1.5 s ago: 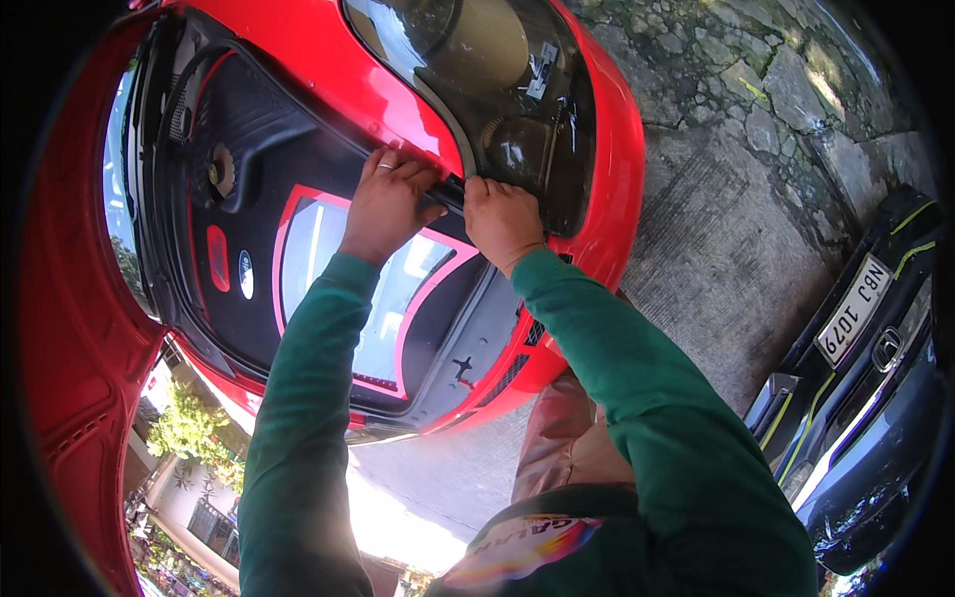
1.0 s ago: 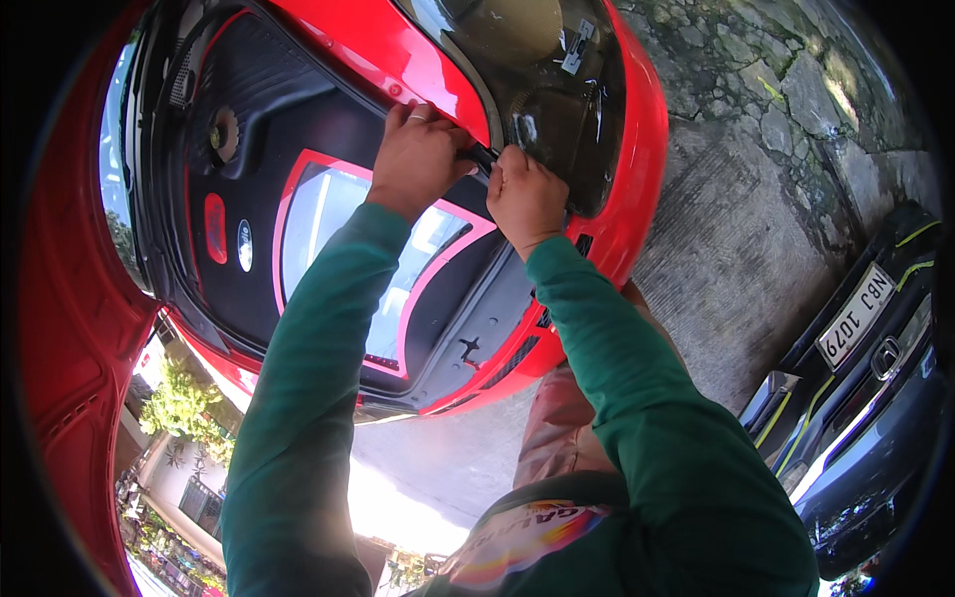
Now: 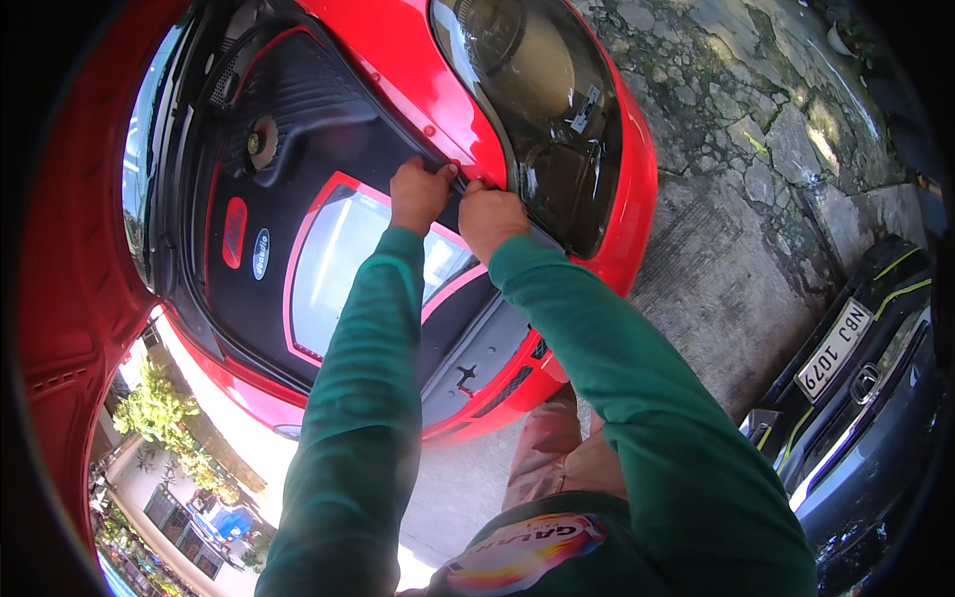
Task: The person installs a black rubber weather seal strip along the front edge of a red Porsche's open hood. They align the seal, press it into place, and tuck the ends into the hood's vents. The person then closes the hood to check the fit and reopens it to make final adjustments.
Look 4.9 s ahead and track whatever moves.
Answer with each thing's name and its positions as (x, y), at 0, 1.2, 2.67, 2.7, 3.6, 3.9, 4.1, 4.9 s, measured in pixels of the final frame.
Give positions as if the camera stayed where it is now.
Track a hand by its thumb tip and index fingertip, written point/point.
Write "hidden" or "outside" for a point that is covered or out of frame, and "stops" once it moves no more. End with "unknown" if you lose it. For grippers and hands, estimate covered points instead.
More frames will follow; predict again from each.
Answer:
black rubber weather seal strip: (458, 182) (473, 209) (366, 69) (366, 67) (332, 41) (333, 35) (329, 37) (321, 39)
left hand: (450, 167)/(436, 176) (374, 141)/(385, 158) (387, 86)/(365, 87) (387, 85)/(366, 86) (362, 59)/(335, 62) (363, 53)/(336, 56) (359, 54)/(334, 59) (334, 34)/(307, 53)
right hand: (473, 205)/(482, 198) (561, 236)/(563, 227) (328, 45)/(323, 16) (328, 43)/(323, 15) (290, 40)/(276, 34) (291, 39)/(272, 39) (289, 41)/(270, 42) (292, 53)/(271, 48)

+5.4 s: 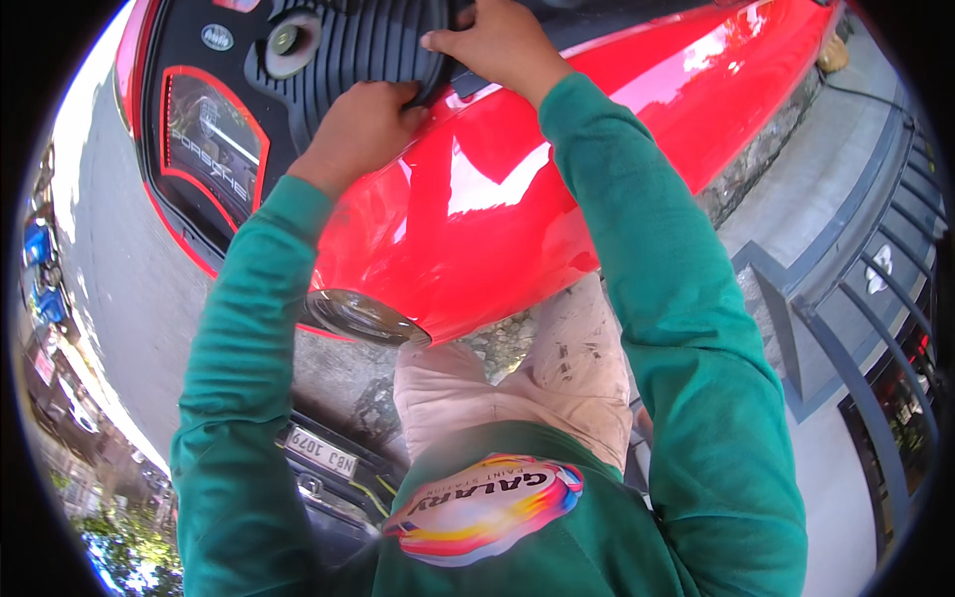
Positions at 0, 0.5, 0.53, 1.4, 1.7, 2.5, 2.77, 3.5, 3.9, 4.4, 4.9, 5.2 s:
black rubber weather seal strip: (434, 81) (399, 2) outside (423, 82) (452, 45) (461, 8) (462, 17) outside outside outside outside outside
left hand: (422, 110)/(412, 98) (406, 110)/(383, 109) (407, 110)/(383, 109) (418, 109)/(393, 97) (458, 81)/(436, 56) (485, 75)/(475, 40) (483, 74)/(467, 38) outside outside outside outside outside
right hand: (431, 38)/outside (401, 48)/outside (401, 48)/outside (429, 24)/outside (444, 3)/outside outside outside outside outside outside unknown

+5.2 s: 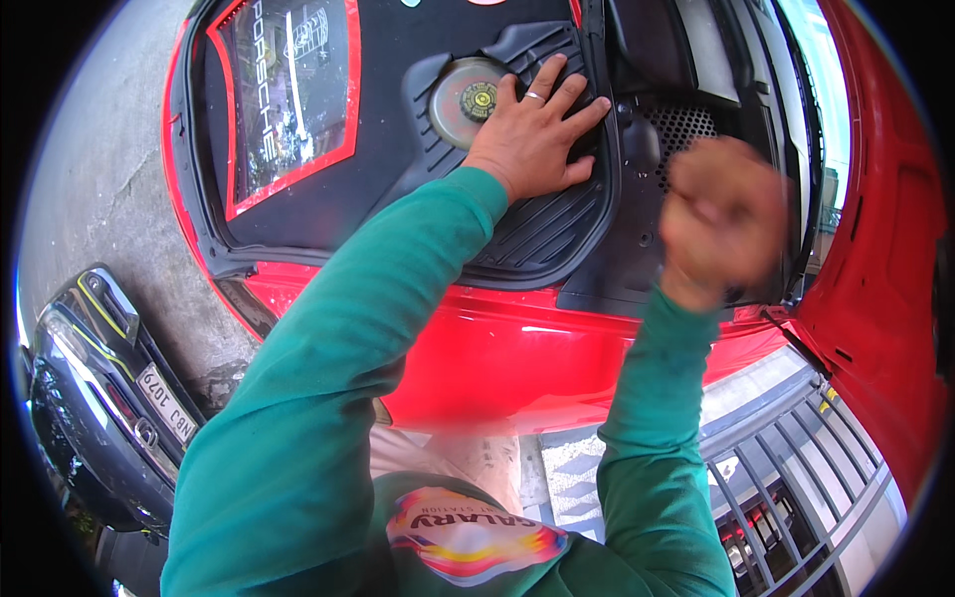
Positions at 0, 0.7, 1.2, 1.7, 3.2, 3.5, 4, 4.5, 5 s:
black rubber weather seal strip: (613, 172) (615, 20) outside outside outside outside outside outside outside
left hand: (596, 154)/(615, 101) (600, 162)/(617, 108) (608, 165)/(617, 117) (617, 164)/(630, 110) stops
right hand: (727, 168)/(701, 202) (620, 41)/(634, 32) outside outside outside outside outside outside outside

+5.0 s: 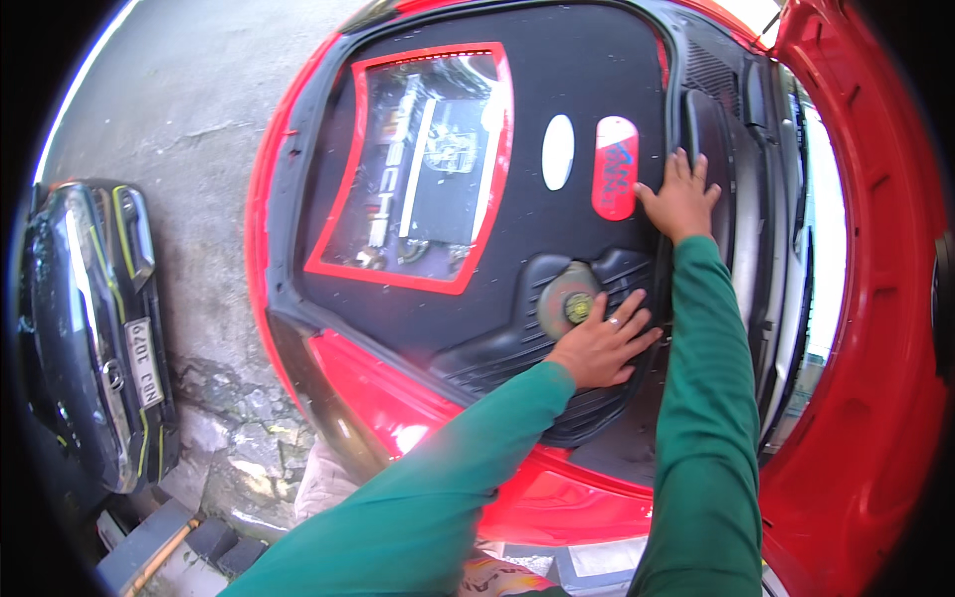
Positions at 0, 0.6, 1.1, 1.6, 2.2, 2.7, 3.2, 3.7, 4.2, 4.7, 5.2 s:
black rubber weather seal strip: (670, 164) (709, 249) (709, 249) (709, 249) (709, 249) (709, 249) (709, 249) (347, 89) (350, 85) (349, 93) (349, 99)
left hand: (633, 371)/(659, 331) (604, 389)/(612, 365) (218, 422)/(217, 408) (186, 490)/(188, 483) (107, 295)/(111, 291) (155, 97)/(167, 89) outside (356, 59)/(372, 68) (351, 63)/(364, 67) (347, 81)/(357, 83) (352, 80)/(363, 83)
right hand: (645, 191)/(679, 158) (651, 393)/(677, 368) (398, 507)/(413, 487) (253, 321)/(270, 318) (275, 204)/(290, 214) (231, 194)/(241, 204) (231, 176)/(240, 185) (323, 112)/(341, 120) (339, 101)/(350, 110) (341, 101)/(348, 115) (340, 113)/(343, 123)

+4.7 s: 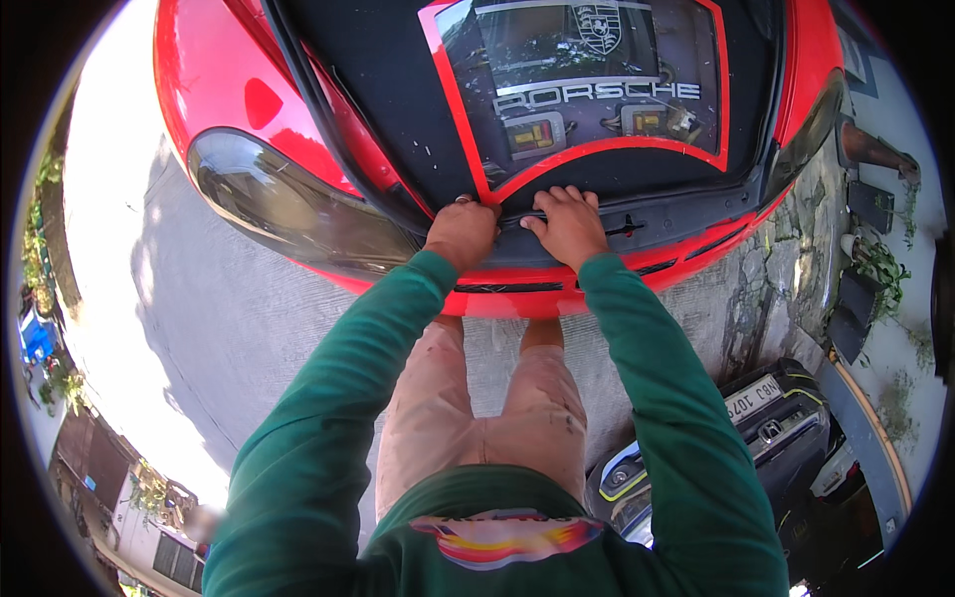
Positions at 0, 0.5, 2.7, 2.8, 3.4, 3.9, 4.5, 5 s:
black rubber weather seal strip: (509, 221) (514, 217) (471, 221) (467, 223) (473, 194) (482, 201) (428, 206) (411, 180)
left hand: (494, 234)/(487, 223) (487, 231)/(481, 217) (447, 216)/(447, 215) (446, 218)/(446, 217) (443, 180)/(447, 176) (450, 181)/(450, 176) (407, 200)/(417, 177) (387, 178)/(399, 161)
right hand: (527, 223)/(538, 207) (542, 217)/(550, 207) (485, 231)/(491, 215) (485, 231)/(492, 215) (484, 226)/(490, 210) (483, 220)/(488, 210) (442, 223)/(458, 212) (428, 215)/(443, 206)

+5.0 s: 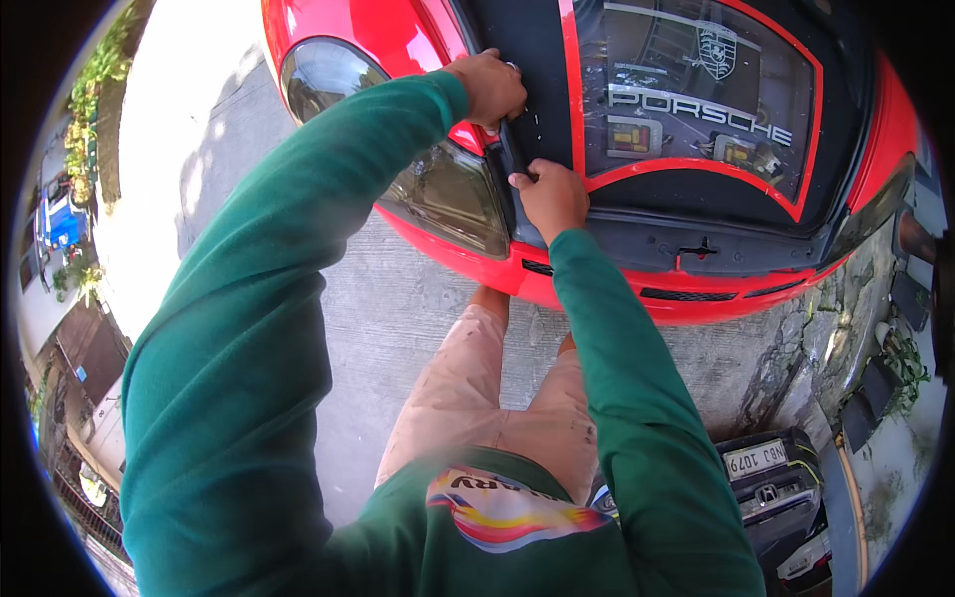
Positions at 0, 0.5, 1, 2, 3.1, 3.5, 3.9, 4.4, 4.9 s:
black rubber weather seal strip: (510, 146) (514, 118) (494, 77) outside outside outside stops
left hand: (487, 138)/(501, 126) (494, 103)/(506, 76) outside outside outside outside outside outside outside
right hand: (517, 186)/(531, 182) (515, 150)/(530, 146) (510, 24)/(522, 27) outside outside unknown

